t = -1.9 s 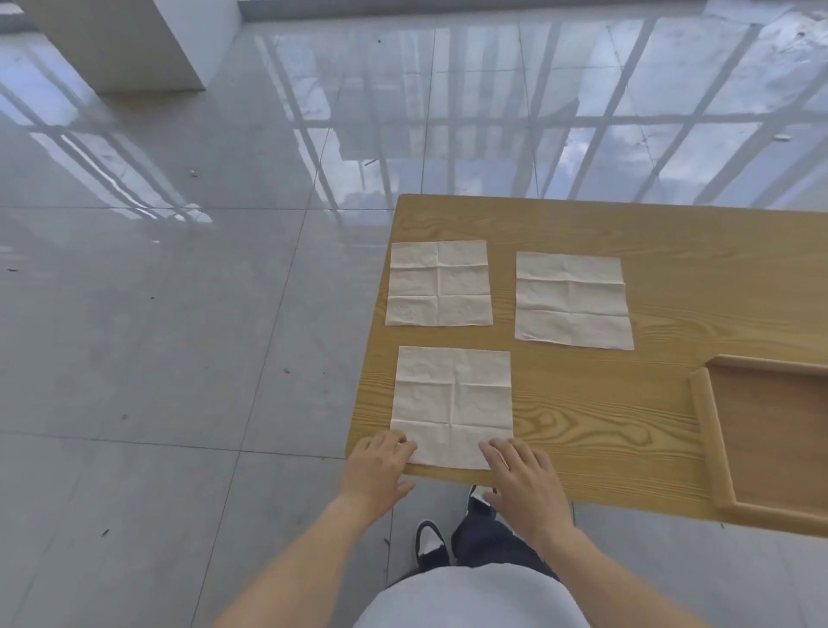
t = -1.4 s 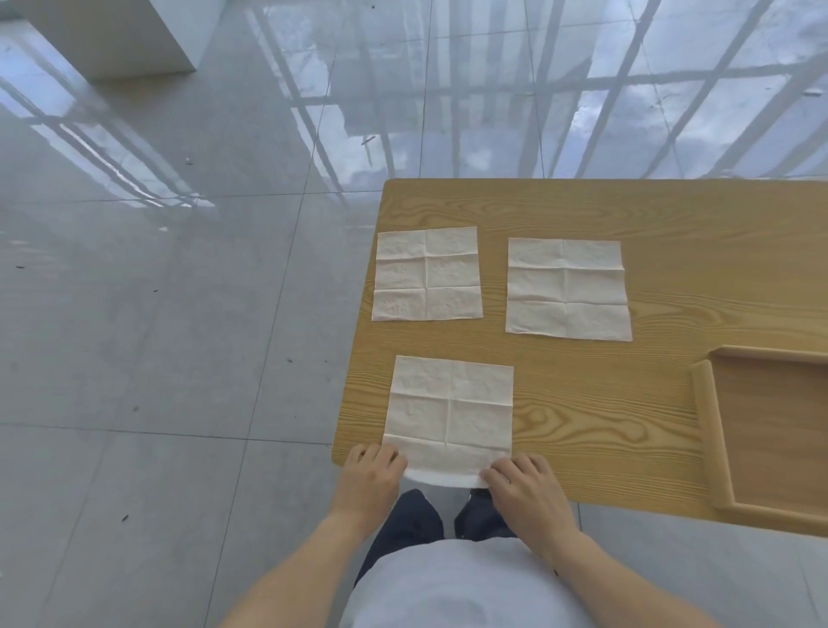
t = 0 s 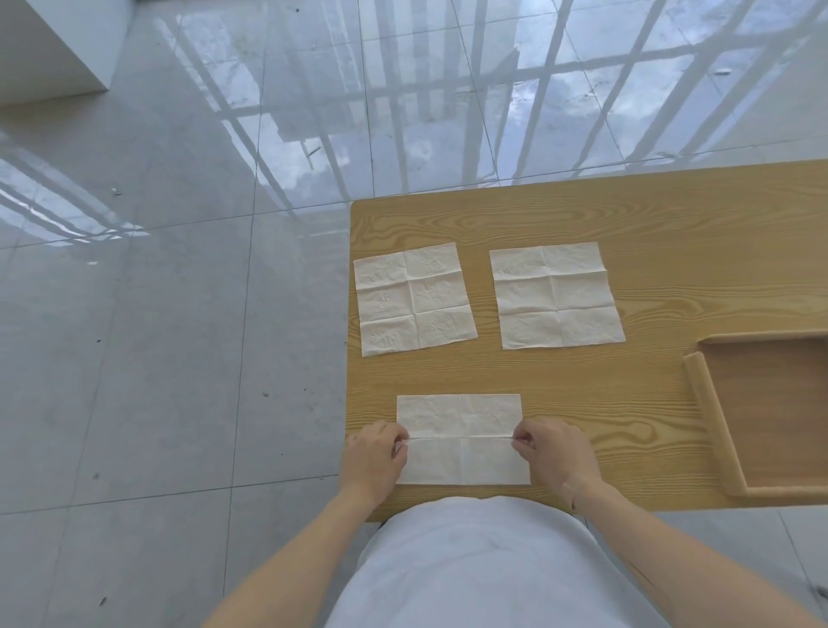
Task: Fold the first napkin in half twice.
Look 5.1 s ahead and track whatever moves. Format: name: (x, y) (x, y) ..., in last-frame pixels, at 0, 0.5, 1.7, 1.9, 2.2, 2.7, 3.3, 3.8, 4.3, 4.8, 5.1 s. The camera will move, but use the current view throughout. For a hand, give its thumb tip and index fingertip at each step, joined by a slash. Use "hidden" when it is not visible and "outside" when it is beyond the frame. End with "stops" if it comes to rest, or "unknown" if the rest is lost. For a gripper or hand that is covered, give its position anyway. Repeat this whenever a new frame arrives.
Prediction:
white paper napkin: (461, 439) (461, 438) (460, 425) (460, 434) (460, 434) (460, 433) (463, 435) (461, 436) (462, 440) (505, 436) (512, 435)
left hand: (402, 438)/(407, 435) (413, 442)/(412, 430) (403, 452)/(408, 447) (399, 472)/(407, 462) (448, 458)/(441, 428) (461, 459)/(445, 412) (414, 446)/(405, 407) (404, 439)/(407, 417) (404, 437)/(410, 420) (494, 418)/(489, 397) (515, 425)/(507, 405)
right hand: (517, 436)/(516, 440) (509, 451)/(506, 435) (518, 442)/(520, 447) (528, 477)/(518, 462) (483, 477)/(484, 428) (461, 463)/(473, 418) (521, 463)/(547, 412) (542, 478)/(560, 411) (551, 482)/(559, 410) stops

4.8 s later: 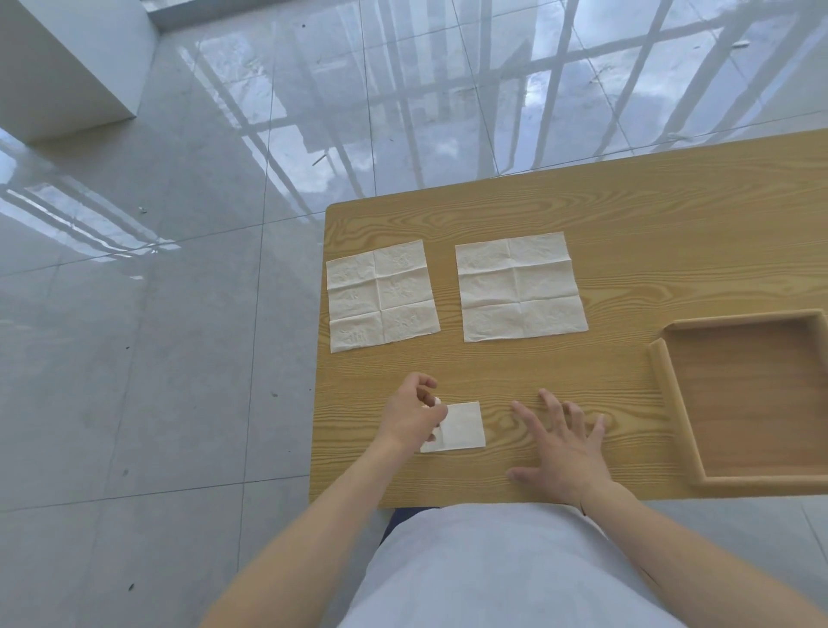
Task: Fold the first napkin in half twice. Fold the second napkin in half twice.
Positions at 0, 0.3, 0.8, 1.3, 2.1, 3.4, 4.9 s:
white paper napkin: (454, 426) (465, 425) (449, 426) (444, 398) (438, 395) stops
white paper napkin: (380, 295) (380, 295) (380, 295) (380, 295) (379, 294) (378, 334) (386, 344)
left hand: (443, 408)/(438, 387) (466, 415)/(462, 396) (435, 484)/(432, 437) (424, 446)/(428, 407) (345, 357)/(342, 345) (332, 376)/(331, 376) (344, 343)/(342, 342)
right hand: (507, 473)/(516, 403) (509, 472)/(517, 401) (488, 482)/(468, 434) (482, 442)/(461, 406) (428, 338)/(423, 321) (421, 359)/(421, 360) (419, 331)/(422, 333)

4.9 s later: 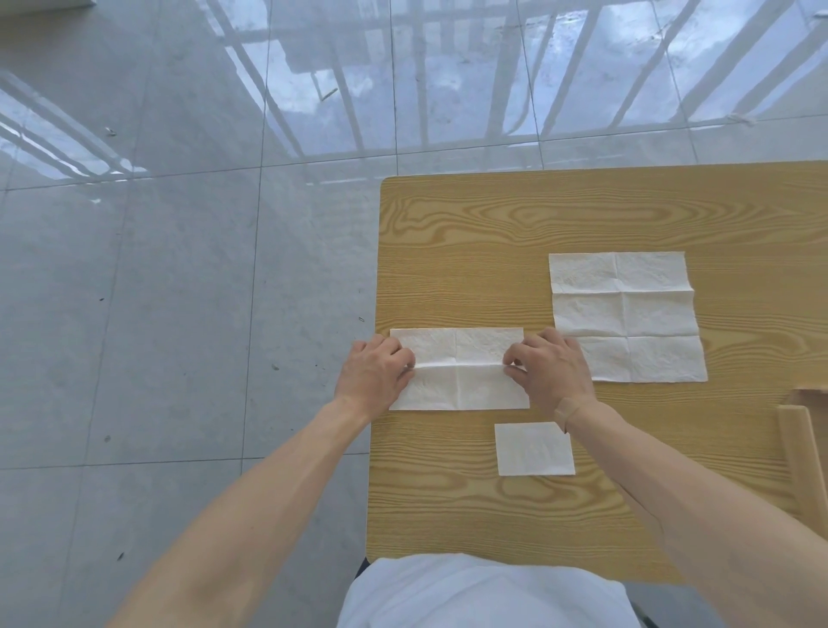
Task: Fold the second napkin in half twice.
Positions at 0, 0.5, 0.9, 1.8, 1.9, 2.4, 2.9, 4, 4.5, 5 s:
white paper napkin: (458, 369) (462, 325) (454, 352) (452, 349) (452, 350) (451, 349) (456, 352) (483, 348) (506, 347) (494, 348)
left hand: (410, 367)/(406, 365) (397, 332)/(399, 333) (394, 384)/(403, 379) (465, 368)/(442, 327) (464, 369)/(442, 328) (420, 367)/(401, 328) (407, 358)/(397, 328) (460, 338)/(449, 324) (510, 343)/(496, 330) (460, 335)/(455, 324)
right hand: (506, 363)/(508, 363) (525, 331)/(527, 334) (526, 379)/(524, 380) (463, 365)/(462, 324) (464, 365)/(465, 325) (482, 365)/(494, 323) (578, 403)/(595, 375) (573, 419)/(599, 380) (572, 420)/(599, 380) (582, 405)/(604, 371)

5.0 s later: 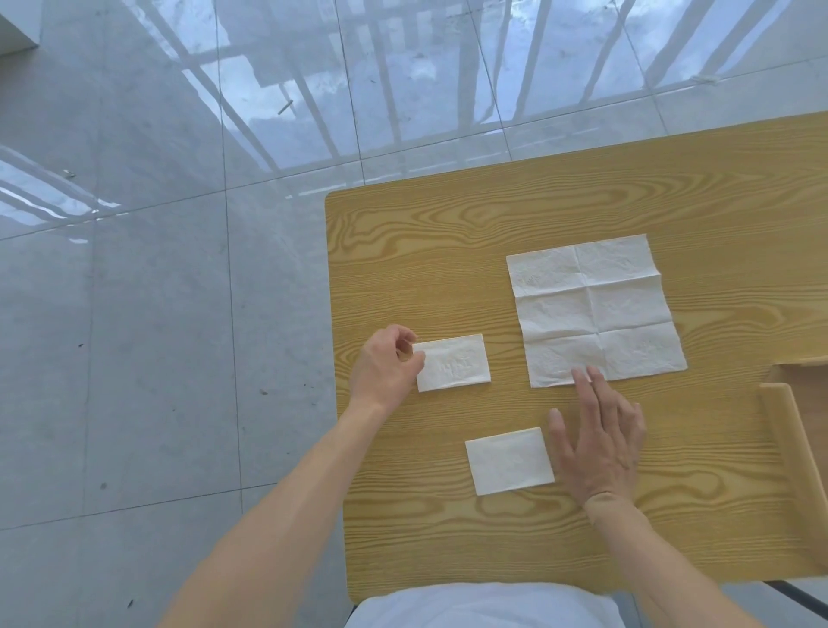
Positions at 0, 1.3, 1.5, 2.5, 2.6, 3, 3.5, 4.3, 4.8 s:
white paper napkin: (452, 363) (449, 389) (450, 396) (517, 470) (517, 471) (513, 467) stops
left hand: (419, 351)/(414, 340) (424, 385)/(422, 381) (425, 399)/(422, 392) (477, 472)/(478, 478) (475, 474)/(476, 480) (470, 469)/(473, 476) (473, 465)/(475, 476) (473, 461)/(469, 477) (475, 456)/(467, 472)
right hand: (554, 409)/(573, 370) (472, 394)/(472, 386) (473, 400)/(469, 394) (546, 461)/(547, 460) (547, 460)/(547, 458) (540, 458)/(544, 457) (543, 455)/(546, 453) (542, 452)/(553, 456) (545, 452)/(560, 461)

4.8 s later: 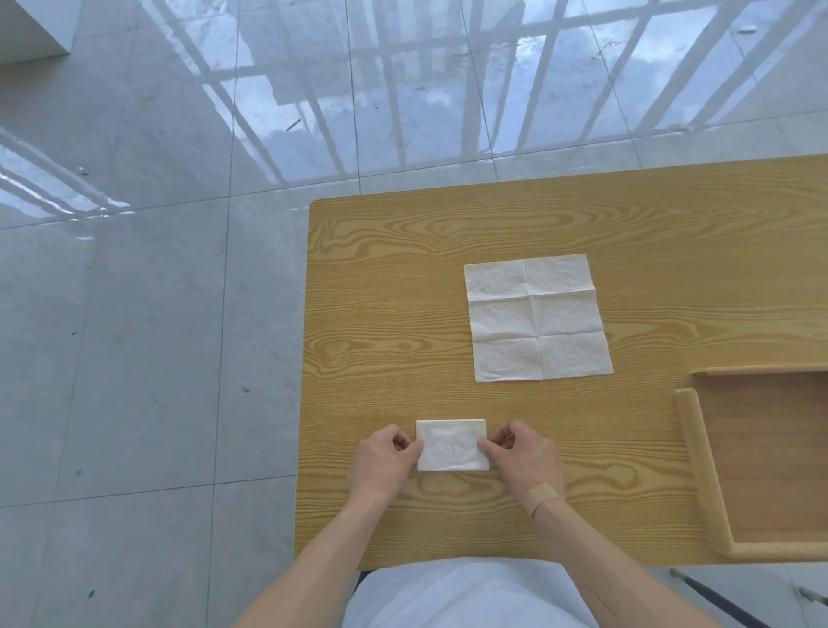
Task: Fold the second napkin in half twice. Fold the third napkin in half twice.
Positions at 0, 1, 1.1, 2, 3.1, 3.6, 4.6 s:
white paper napkin: (536, 317) (536, 318) (536, 318) (564, 367) (553, 389) (549, 387) (559, 363)
left hand: (420, 438)/(412, 453) (491, 384)/(486, 366) (493, 385)/(489, 368) (508, 413)/(505, 413) (497, 399)/(496, 404) (504, 396)/(498, 378) (540, 386)/(522, 346)
right hand: (482, 439)/(494, 447) (602, 378)/(590, 358) (600, 378)/(587, 362) (619, 437)/(619, 430) (607, 392)/(600, 388) (599, 400)/(596, 370) (582, 393)/(591, 354)

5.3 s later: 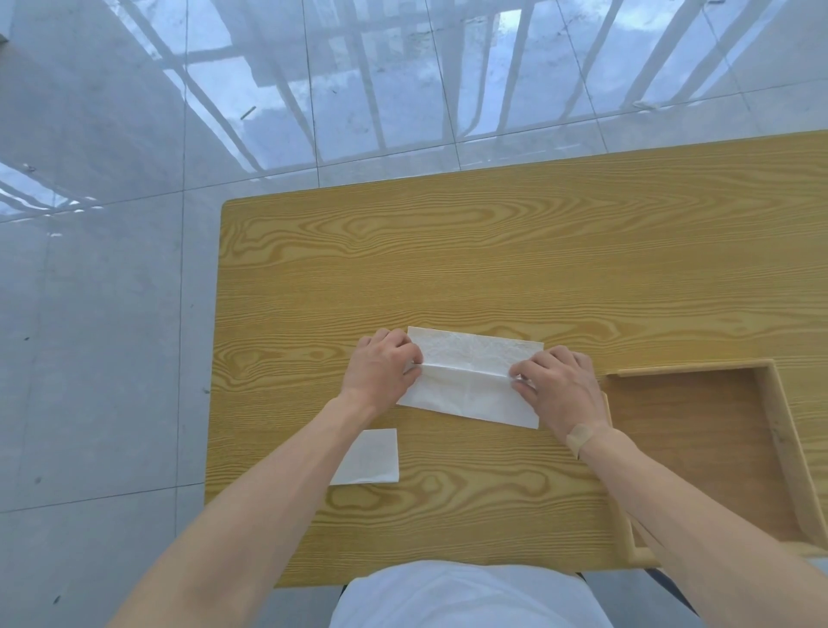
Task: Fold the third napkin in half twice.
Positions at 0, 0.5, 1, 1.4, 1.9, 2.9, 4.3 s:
white paper napkin: (471, 375) (471, 355) (467, 373) (465, 372) (468, 374) (463, 376) (484, 375)
left hand: (417, 365)/(416, 361) (409, 344)/(410, 343) (386, 399)/(398, 391) (457, 383)/(449, 350) (444, 378)/(437, 339) (410, 379)/(405, 342) (470, 367)/(465, 356)
right hand: (520, 381)/(518, 377) (530, 356)/(527, 354) (531, 402)/(519, 390) (479, 385)/(481, 351) (492, 381)/(504, 341) (495, 476)/(546, 409) (478, 514)/(537, 399)

